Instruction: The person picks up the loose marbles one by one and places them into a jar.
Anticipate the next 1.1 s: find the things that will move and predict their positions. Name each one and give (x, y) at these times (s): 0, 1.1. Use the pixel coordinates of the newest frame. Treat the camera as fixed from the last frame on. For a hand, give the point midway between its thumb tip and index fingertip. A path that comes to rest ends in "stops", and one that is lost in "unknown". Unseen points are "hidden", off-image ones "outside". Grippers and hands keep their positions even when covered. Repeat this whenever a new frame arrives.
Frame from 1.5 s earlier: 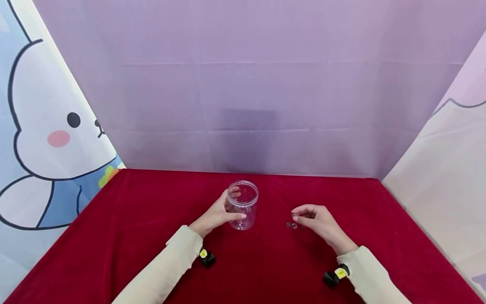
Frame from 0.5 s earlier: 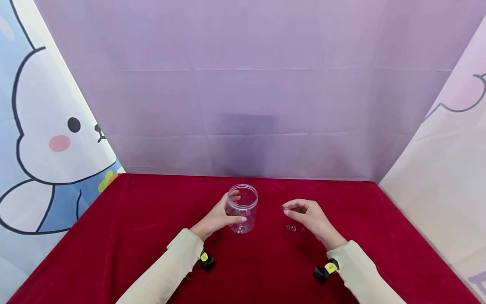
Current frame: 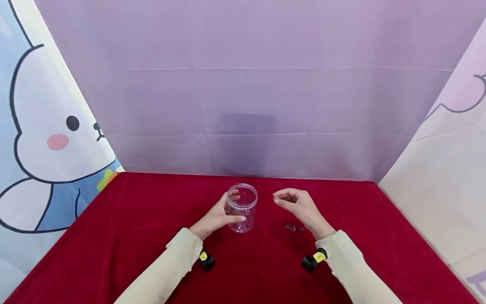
clear glass marble: (276, 198) (264, 186)
right hand: (273, 199) (260, 187)

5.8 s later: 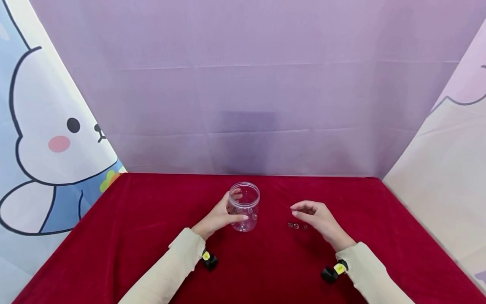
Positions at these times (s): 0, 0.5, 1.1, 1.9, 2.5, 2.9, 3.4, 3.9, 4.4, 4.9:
small clear glass marble: (305, 226) (305, 226) (305, 226) (305, 226) (305, 226) (305, 226) (306, 223) (306, 224) (306, 221) (304, 216)
right hand: (291, 212) (297, 213) (304, 215) (303, 222) (302, 226) (302, 228) (303, 225) (302, 225) (303, 223) (301, 217)

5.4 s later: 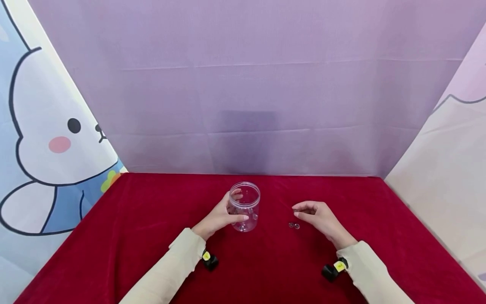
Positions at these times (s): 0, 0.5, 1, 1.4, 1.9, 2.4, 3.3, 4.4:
small clear glass marble: (295, 210) (286, 202) (279, 195) (273, 192) (267, 191) (263, 190) (257, 191) hidden
right hand: (293, 212) (284, 204) (276, 197) (272, 193) (264, 192) (260, 191) (254, 192) (258, 195)

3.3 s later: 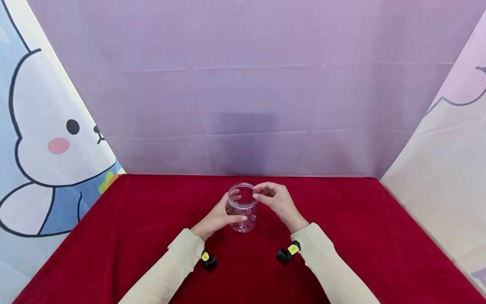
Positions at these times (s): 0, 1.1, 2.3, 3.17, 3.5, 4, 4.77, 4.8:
right hand: (252, 193) (257, 195) (291, 211) (295, 216) (292, 220) stops

